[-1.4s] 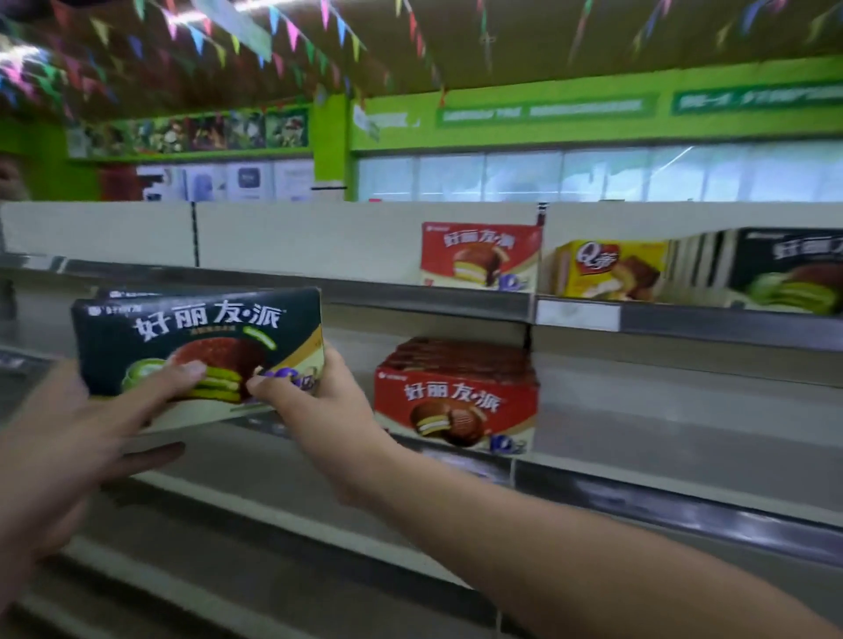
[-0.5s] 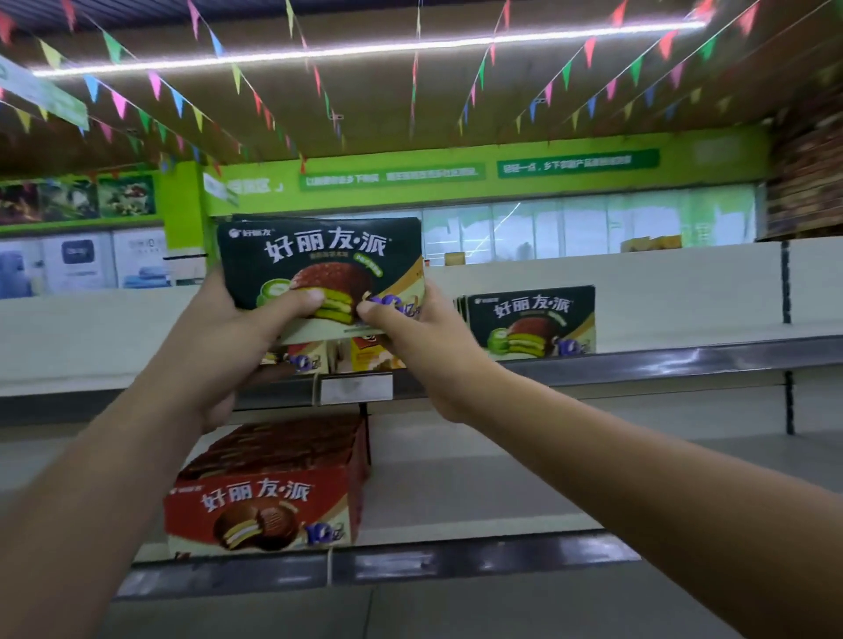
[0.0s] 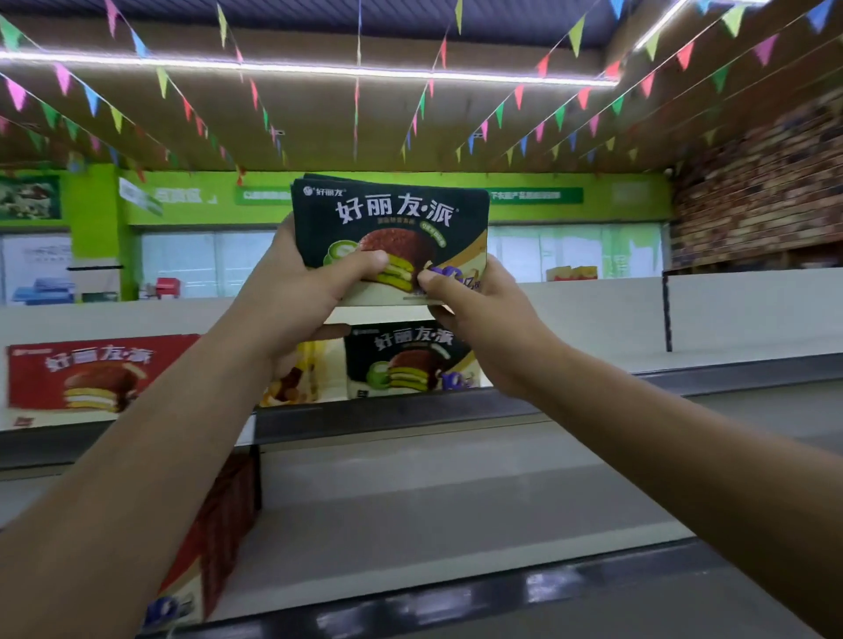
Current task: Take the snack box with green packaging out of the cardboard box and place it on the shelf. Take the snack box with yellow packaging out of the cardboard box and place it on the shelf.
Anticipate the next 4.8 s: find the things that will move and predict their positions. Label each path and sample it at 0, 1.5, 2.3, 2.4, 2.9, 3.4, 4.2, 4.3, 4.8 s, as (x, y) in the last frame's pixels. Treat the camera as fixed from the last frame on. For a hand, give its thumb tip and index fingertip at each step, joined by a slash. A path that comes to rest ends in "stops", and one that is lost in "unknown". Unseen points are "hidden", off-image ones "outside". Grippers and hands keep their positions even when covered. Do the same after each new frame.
stack of green snack boxes: (391, 241) (539, 343) (541, 346) (541, 346) (541, 346) (541, 346) hidden hidden hidden
left hand: (388, 252)/(348, 215) (525, 359)/(488, 335) (527, 310)/(487, 288) (514, 295)/(481, 283) (374, 279)/(354, 277) (47, 402)/(32, 390) unknown
right hand: (419, 279)/(432, 266) (564, 364)/(561, 348) (539, 303)/(572, 264) (530, 299)/(555, 257) (389, 313)/(399, 271) (74, 449)/(110, 374) unknown

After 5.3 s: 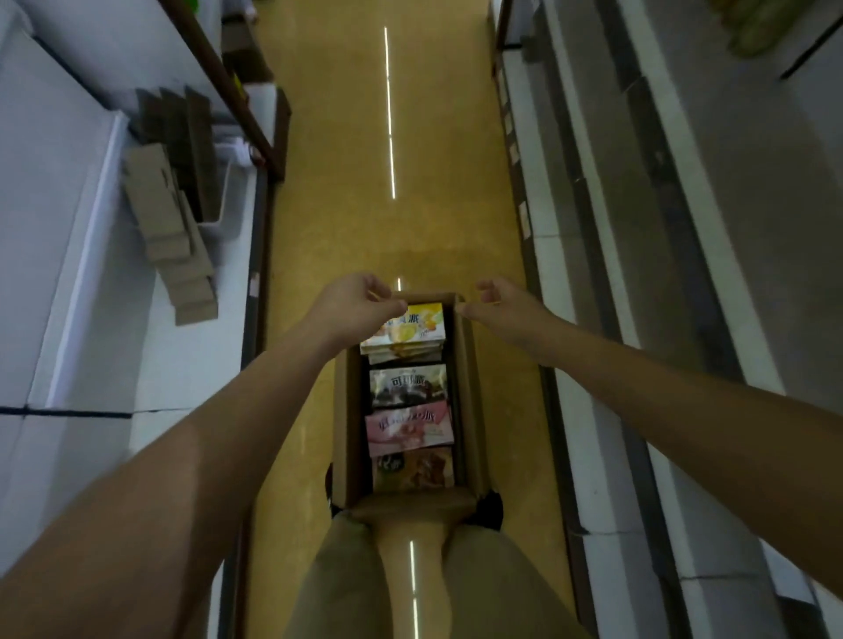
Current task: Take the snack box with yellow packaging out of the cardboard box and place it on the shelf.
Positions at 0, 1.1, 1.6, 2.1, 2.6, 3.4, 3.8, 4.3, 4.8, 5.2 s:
stack of yellow snack boxes: (404, 328) (399, 325) (401, 326) (400, 327) (401, 294) (498, 191) (716, 47) outside outside outside
left hand: (407, 302)/(390, 300) (386, 324)/(366, 331) (394, 327)/(368, 325) (389, 329)/(368, 327) (384, 294)/(363, 285) (463, 194)/(446, 159) (650, 66)/outside outside outside outside
right hand: (455, 302)/(475, 284) (421, 320)/(437, 327) (419, 316)/(425, 327) (417, 317)/(426, 326) (424, 287)/(437, 295) (537, 209)/(558, 213) (765, 128)/(834, 121) outside outside outside

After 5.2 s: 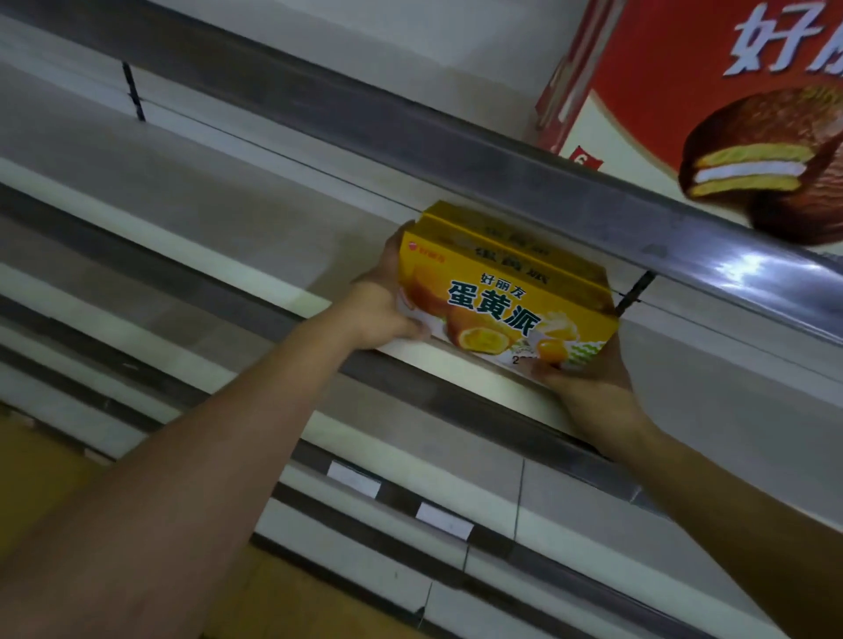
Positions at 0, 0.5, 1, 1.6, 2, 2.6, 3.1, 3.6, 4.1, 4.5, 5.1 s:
stack of yellow snack boxes: (504, 299) (521, 285) (504, 268) stops
left hand: (426, 330)/(408, 227) (442, 309)/(408, 221) (402, 293)/(374, 250) (19, 523)/(37, 512) outside outside outside outside outside outside outside
right hand: (522, 369)/(568, 316) (522, 342)/(572, 293) (541, 332)/(596, 280) (148, 519)/(203, 416) outside outside outside outside outside outside outside

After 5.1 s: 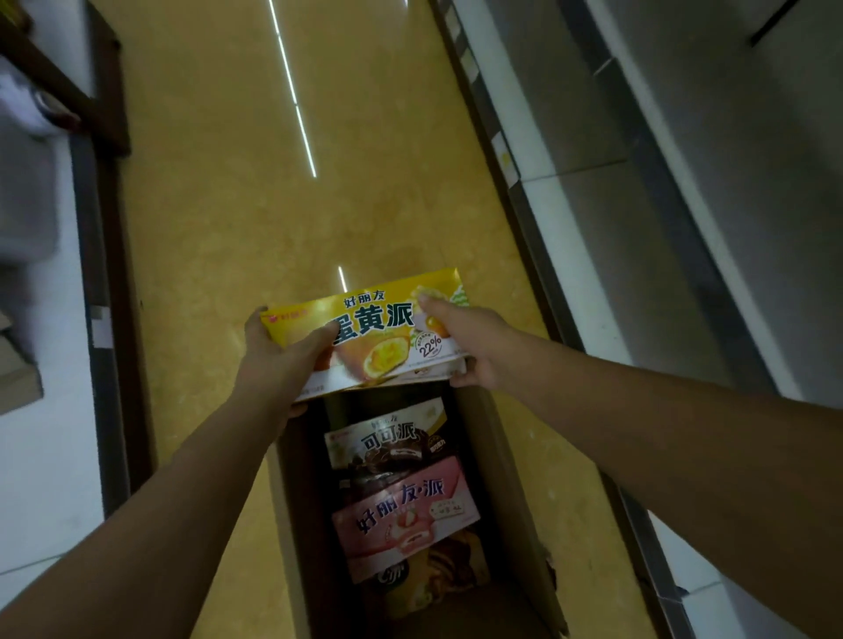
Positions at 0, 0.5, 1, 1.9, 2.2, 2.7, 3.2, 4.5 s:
stack of yellow snack boxes: (369, 333) (480, 182) hidden hidden hidden hidden hidden hidden
left hand: (332, 320)/(276, 306) (406, 147)/(268, 69) unknown
right hand: (414, 296)/(431, 316) (605, 119)/(595, 173) unknown

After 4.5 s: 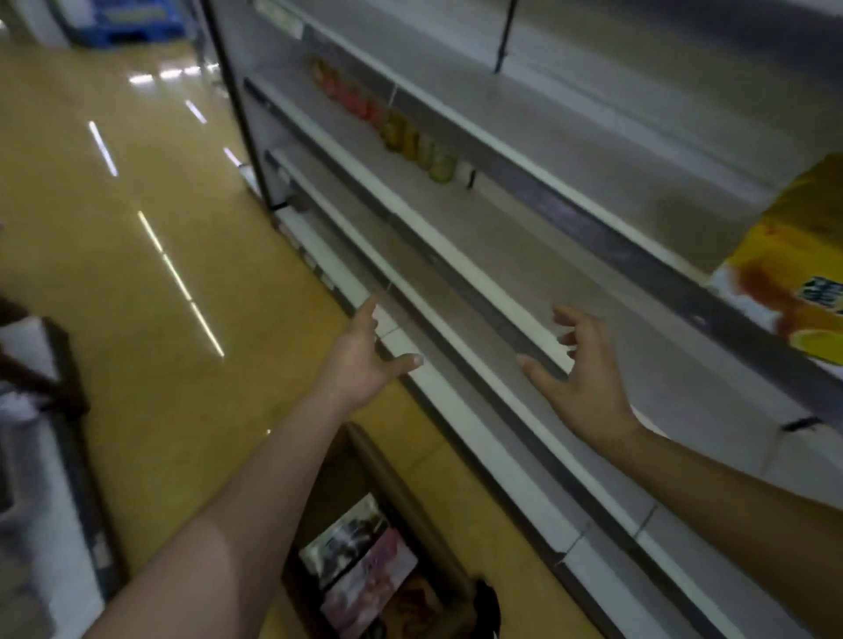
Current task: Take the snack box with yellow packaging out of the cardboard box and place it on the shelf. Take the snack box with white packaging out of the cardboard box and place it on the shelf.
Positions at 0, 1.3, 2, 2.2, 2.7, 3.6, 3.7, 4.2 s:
stack of white and brown snack boxes: (342, 540) (342, 540) (342, 539) (344, 534) (343, 534) (334, 518) (332, 514) (327, 478)
left hand: (422, 357)/(373, 295) (323, 549)/(307, 558) (318, 533)/(311, 550) (303, 526)/(322, 536) (308, 535)/(327, 540) (299, 512)/(318, 527) (298, 507)/(317, 521) (288, 461)/(302, 474)
right hand: (518, 361)/(549, 311) (353, 524)/(362, 497) (350, 518)/(363, 512) (351, 515)/(359, 512) (351, 506)/(356, 514) (346, 484)/(355, 488) (346, 480)/(354, 483) (348, 442)/(356, 438)

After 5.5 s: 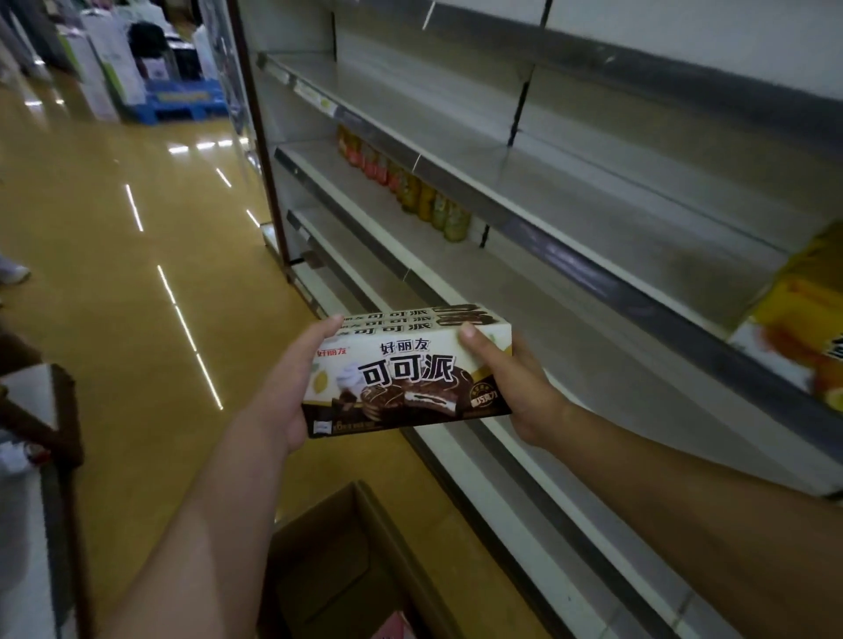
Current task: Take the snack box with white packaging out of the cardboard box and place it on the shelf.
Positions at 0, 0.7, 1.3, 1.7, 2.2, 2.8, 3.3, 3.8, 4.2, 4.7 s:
stack of white and brown snack boxes: (407, 373) (519, 324) (801, 428) outside outside outside outside outside stops
left hand: (351, 320)/(372, 342) (598, 202)/(587, 252) outside unknown
right hand: (459, 337)/(466, 322) (794, 307)/(766, 274) unknown

